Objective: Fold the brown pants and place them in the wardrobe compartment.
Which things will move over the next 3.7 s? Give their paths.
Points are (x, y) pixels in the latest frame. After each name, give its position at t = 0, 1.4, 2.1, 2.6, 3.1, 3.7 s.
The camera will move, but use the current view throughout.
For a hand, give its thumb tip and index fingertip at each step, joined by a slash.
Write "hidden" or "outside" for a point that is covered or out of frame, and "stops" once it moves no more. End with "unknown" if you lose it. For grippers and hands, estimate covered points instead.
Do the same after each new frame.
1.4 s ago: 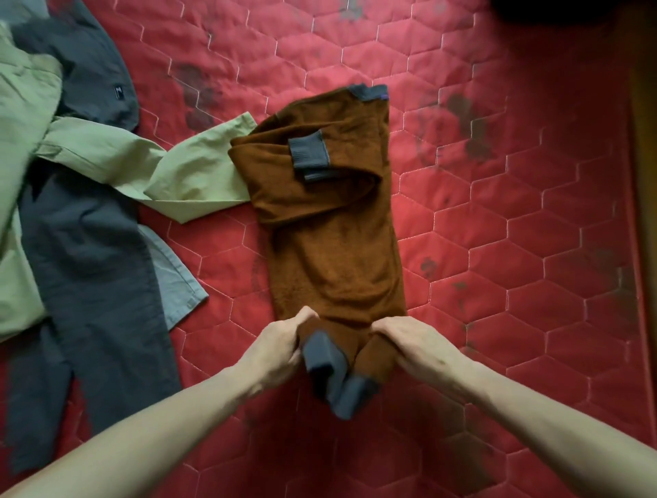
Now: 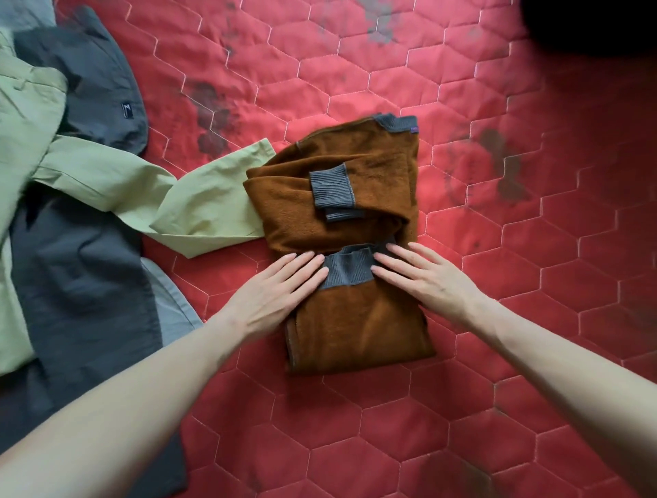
brown pants with grey cuffs: (347, 244) (355, 234) (358, 240) (349, 253) (353, 303) hidden
left hand: (293, 290)/(321, 266) (285, 231)/(285, 242) (327, 226)/(287, 194) (313, 229)/(286, 255) (310, 290)/(288, 277) unknown
right hand: (417, 278)/(381, 264) (427, 229)/(423, 241) (378, 201)/(409, 176) (385, 208)/(388, 234) (395, 263)/(388, 263) unknown

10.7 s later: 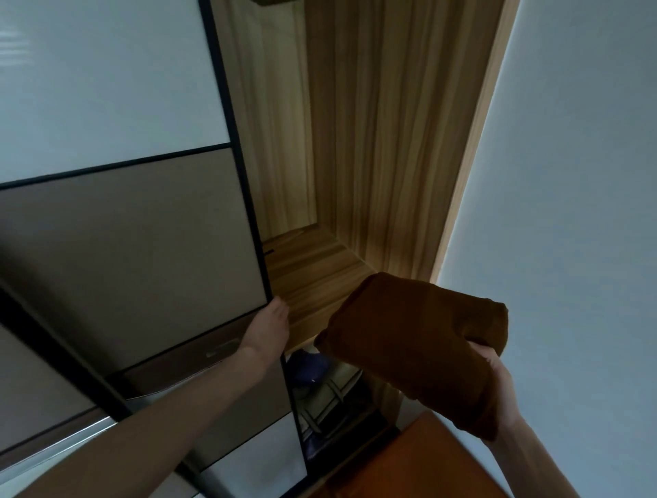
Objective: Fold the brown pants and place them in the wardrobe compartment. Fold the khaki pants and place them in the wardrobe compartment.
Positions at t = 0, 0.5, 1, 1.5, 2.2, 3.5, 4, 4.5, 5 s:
brown pants with grey cuffs: (419, 347) (381, 342) (342, 336) (327, 306) (309, 296) (307, 287) (282, 299) stops
panelled sliding wardrobe door: (139, 257) (83, 270) (64, 286) (64, 286) (64, 286) (64, 286) (64, 286) (64, 286) hidden
left hand: (274, 336)/(285, 311) (231, 341)/(229, 336) (259, 305)/(287, 333) (283, 301)/(289, 308) (279, 298)/(281, 303) (291, 285)/(276, 264) (290, 276)/(276, 244) (310, 318)/(307, 274) outside/(459, 445)
right hand: (457, 345)/(447, 346) (424, 339)/(409, 340) (377, 344)/(366, 334) (354, 289)/(353, 296) (327, 274)/(327, 282) (324, 269)/(332, 244) (348, 271)/(367, 233) (395, 341)/(441, 295) outside

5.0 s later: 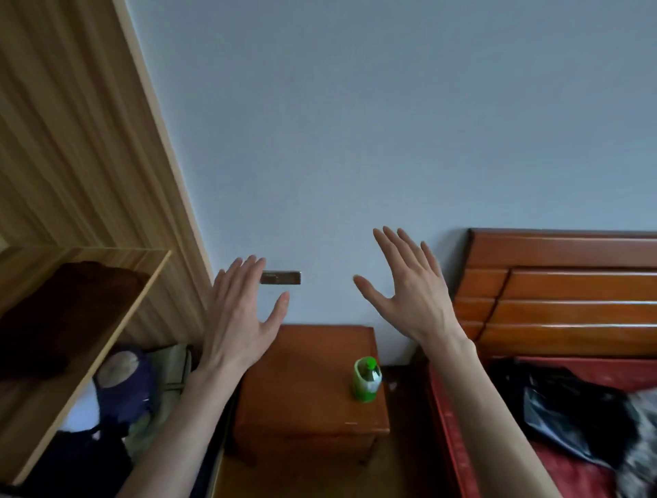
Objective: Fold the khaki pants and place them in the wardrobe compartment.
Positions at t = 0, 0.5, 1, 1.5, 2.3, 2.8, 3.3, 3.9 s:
left hand: (284, 292)/(262, 264) (520, 402)/(489, 348) outside outside outside outside outside outside
right hand: (359, 275)/(380, 230) (644, 443)/outside outside outside outside outside outside outside

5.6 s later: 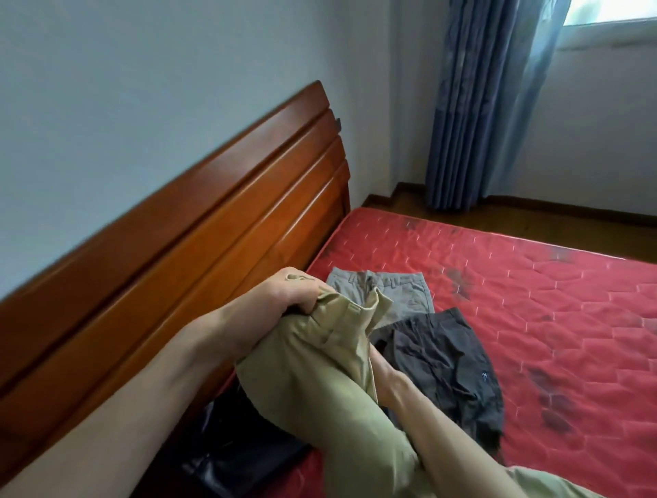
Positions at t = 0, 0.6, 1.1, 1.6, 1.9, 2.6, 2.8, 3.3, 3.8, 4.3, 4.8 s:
khaki pants: hidden (292, 457) (357, 444) outside outside hidden outside outside outside outside outside

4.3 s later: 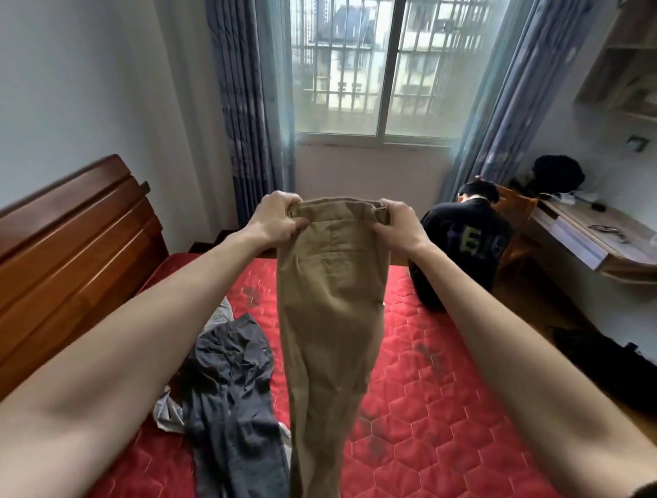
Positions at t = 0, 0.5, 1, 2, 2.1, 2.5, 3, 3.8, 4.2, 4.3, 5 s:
khaki pants: (328, 344) (354, 205) (342, 373) (347, 497) (346, 484) (348, 452) (348, 452) (348, 452) (348, 452) (348, 452) (346, 497)
left hand: (305, 225)/(301, 224) (325, 90)/(326, 88) (330, 412)/(333, 408) outside outside outside/(337, 487) (338, 476)/(337, 452) outside outside outside outside
right hand: (367, 221)/(373, 224) (424, 84)/(419, 84) (401, 416)/(402, 412) outside outside outside/(346, 490) (342, 494)/(345, 460) outside outside outside outside

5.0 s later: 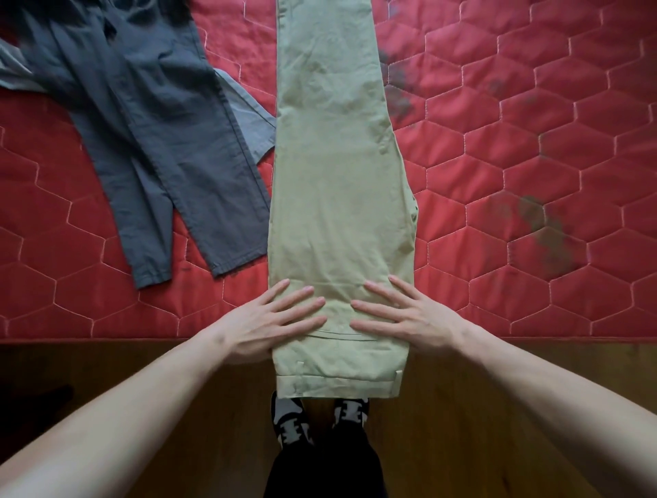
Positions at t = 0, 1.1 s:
khaki pants: (337, 164) (331, 96)
left hand: (284, 335)/(324, 312) (302, 174)/(287, 200)
right hand: (393, 325)/(353, 317) (388, 183)/(396, 200)

